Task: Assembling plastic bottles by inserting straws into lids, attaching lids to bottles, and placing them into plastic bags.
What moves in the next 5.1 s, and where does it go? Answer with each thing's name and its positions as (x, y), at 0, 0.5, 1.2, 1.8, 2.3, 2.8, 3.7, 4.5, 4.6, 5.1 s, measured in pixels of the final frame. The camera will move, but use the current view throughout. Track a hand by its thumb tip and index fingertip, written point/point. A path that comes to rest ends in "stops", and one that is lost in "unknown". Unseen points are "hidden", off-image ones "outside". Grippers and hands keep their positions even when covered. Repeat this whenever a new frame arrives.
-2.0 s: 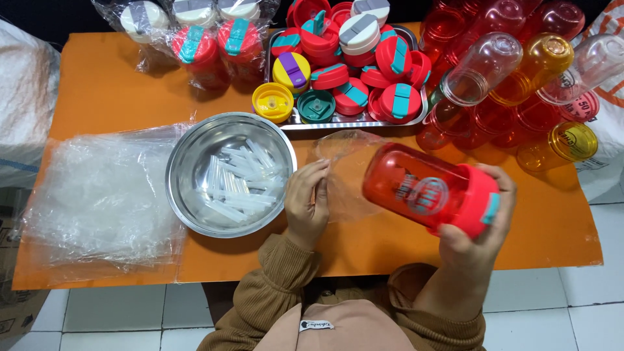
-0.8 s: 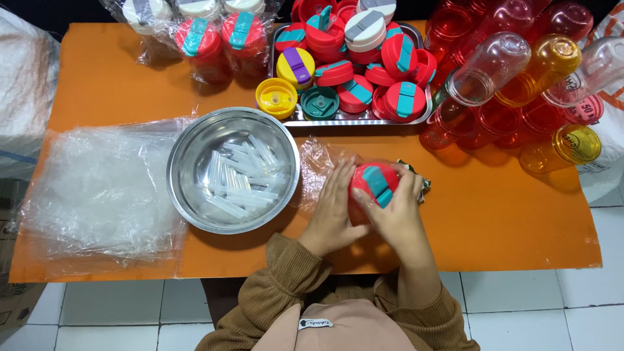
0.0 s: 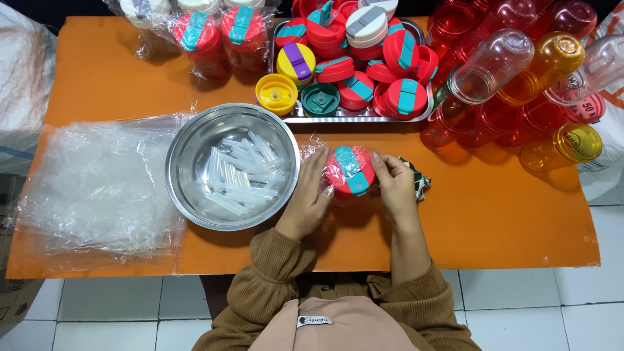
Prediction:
red bottle with red and teal lid: (349, 174) (348, 174) (348, 174) (349, 172) (351, 171) (349, 168) (359, 165) (354, 178) (354, 178) (365, 171)
clear plastic bag: (331, 168) (332, 169) (330, 171) (332, 169) (335, 170) (338, 168) (360, 155) (361, 172) (363, 168) (370, 164)
left hand: (331, 187)/(330, 148) (332, 197)/(319, 163) (353, 212)/(316, 159) (363, 199)/(322, 158) (327, 192)/(319, 157) (325, 173)/(322, 154) (310, 152)/(319, 125) (295, 159)/(328, 147) (307, 161)/(340, 153) (326, 173)/(327, 156)
right hand: (373, 154)/(368, 163) (375, 161)/(376, 157) (352, 200)/(362, 153) (360, 191)/(359, 164) (383, 179)/(380, 161) (382, 163)/(375, 157) (417, 138)/(408, 128) (406, 209)/(408, 199) (367, 224)/(382, 213) (363, 191)/(399, 158)

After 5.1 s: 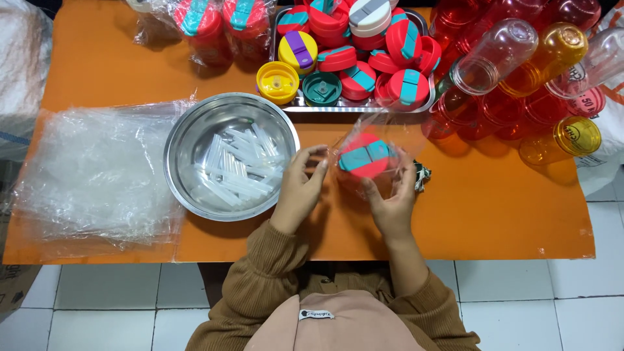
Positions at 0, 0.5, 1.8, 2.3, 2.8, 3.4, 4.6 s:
red bottle with red and teal lid: (366, 161) (364, 159) (362, 163) (361, 167) (355, 174) (358, 169) (360, 164)
clear plastic bag: (371, 154) (372, 151) (364, 153) (363, 160) (359, 168) (361, 164) (360, 160)
left hand: (326, 163)/(328, 146) (343, 156)/(336, 134) (323, 147)/(324, 145) (332, 148)/(339, 151) (326, 151)/(325, 145) (330, 144)/(325, 145) (330, 142)/(321, 148)
right hand: (363, 180)/(400, 148) (391, 157)/(384, 145) (414, 159)/(412, 152) (401, 170)/(393, 166) (397, 161)/(394, 161) (411, 157)/(401, 163) (386, 147)/(391, 164)

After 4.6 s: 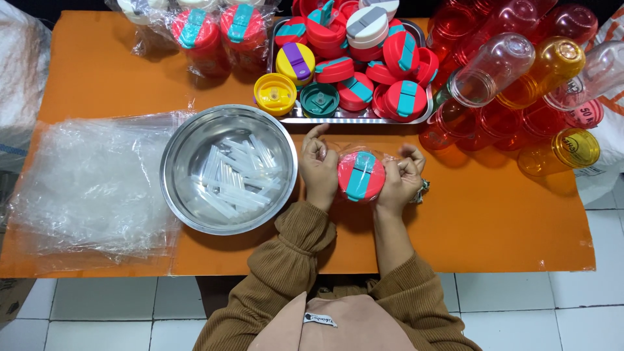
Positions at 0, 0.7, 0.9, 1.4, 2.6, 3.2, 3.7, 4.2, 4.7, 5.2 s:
red bottle with red and teal lid: (361, 177) (359, 177) (360, 179) (360, 158) (364, 159) (358, 164) (248, 147) (123, 75) (144, 47) (152, 41)
clear plastic bag: (361, 174) (359, 174) (360, 177) (360, 158) (364, 159) (358, 163) (248, 147) (123, 76) (145, 48) (151, 42)
left hand: (331, 156)/(321, 162) (332, 155)/(325, 149) (328, 152)/(331, 142) (344, 148)/(347, 137) (341, 139)/(351, 143) (345, 165)/(343, 152) (262, 182)/(231, 129) (137, 101)/(94, 51) (146, 71)/(124, 35) (156, 69)/(144, 47)
right hand: (387, 160)/(391, 177) (396, 159)/(403, 150) (349, 198)/(384, 162) (370, 154)/(378, 131) (352, 163)/(389, 139) (360, 160)/(381, 146) (260, 163)/(282, 111) (146, 114)/(148, 51) (165, 70)/(151, 24) (157, 58)/(155, 19)

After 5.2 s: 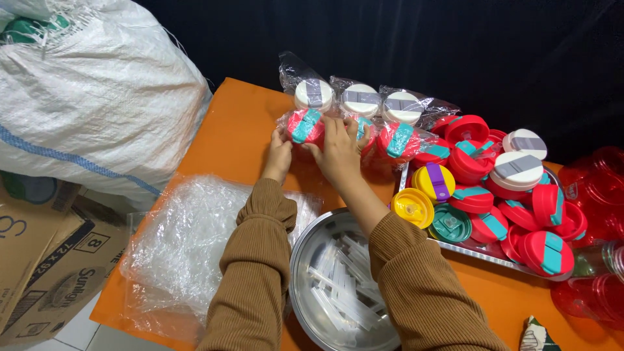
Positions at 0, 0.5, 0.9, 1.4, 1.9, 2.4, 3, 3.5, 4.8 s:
green and white cloth: (539, 336) (539, 336) (539, 336) (539, 336) (539, 336) (539, 336) (539, 336) (539, 336) (515, 323)
clear plastic bottle: (618, 258) (618, 258) (618, 258) (618, 258) (618, 258) (618, 258) (618, 258) outside (463, 284)
left hand: (290, 149)/(285, 127) (288, 147)/(277, 128) (288, 152)/(280, 145) (373, 270)/(369, 237) outside outside outside outside (453, 269)/(477, 273)
right hand: (307, 148)/(323, 120) (314, 154)/(324, 123) (356, 187)/(366, 157) (468, 329)/(469, 291) outside outside outside outside (496, 341)/(502, 313)

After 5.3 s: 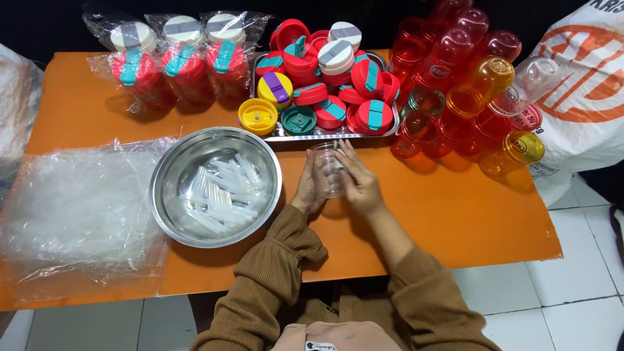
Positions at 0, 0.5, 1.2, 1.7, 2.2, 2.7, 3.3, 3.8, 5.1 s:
green and white cloth: (341, 161) (323, 181) (326, 172) (337, 164) (331, 155) (325, 167) (327, 169) (325, 171) (322, 165)
clear plastic bottle: (330, 171) (329, 165) (324, 162) (316, 165) (326, 170) (328, 164) (329, 165) (323, 160) (323, 160)
left hand: (308, 149)/(334, 155) (313, 150)/(340, 155) (309, 148)/(337, 150) (290, 146)/(326, 142) (309, 150)/(327, 144) (314, 150)/(332, 153) (306, 151)/(333, 153) (300, 150)/(333, 147) (311, 153)/(335, 150)
right hand: (339, 169)/(333, 153) (311, 202)/(308, 196) (316, 200)/(312, 182) (343, 181)/(335, 158) (326, 173)/(319, 161) (315, 187)/(309, 179) (319, 190)/(313, 179) (318, 195)/(312, 183) (318, 191)/(308, 175)

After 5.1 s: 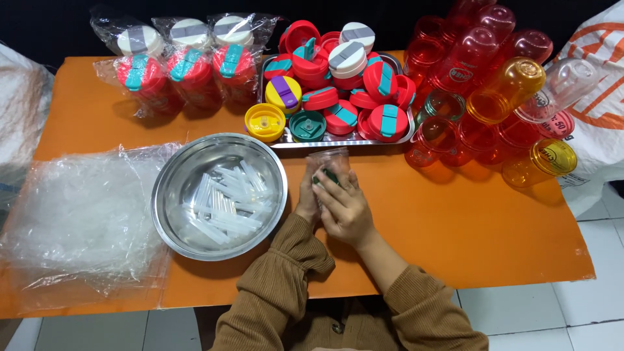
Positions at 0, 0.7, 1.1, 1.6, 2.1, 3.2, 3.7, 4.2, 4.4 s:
green and white cloth: (326, 176) (343, 180) (337, 185) (336, 186) (339, 186) (356, 177) (360, 173) (348, 181) (355, 174)
clear plastic bottle: (329, 169) (334, 177) (325, 173) (327, 175) (325, 177) (337, 183) (342, 179) (338, 177) (343, 177)
left hand: (316, 162)/(342, 159) (308, 160)/(340, 158) (302, 156)/(326, 153) (299, 156)/(330, 151) (294, 158)/(329, 151) (313, 159)/(342, 155) (317, 158)/(341, 152) (306, 160)/(334, 154) (341, 170)/(338, 155)
right hand: (321, 203)/(311, 186) (347, 188)/(339, 170) (338, 199)/(331, 181) (336, 202)/(330, 183) (339, 197)/(334, 176) (361, 182)/(356, 165) (363, 181)/(362, 163) (347, 191)/(348, 174) (355, 184)/(356, 165)

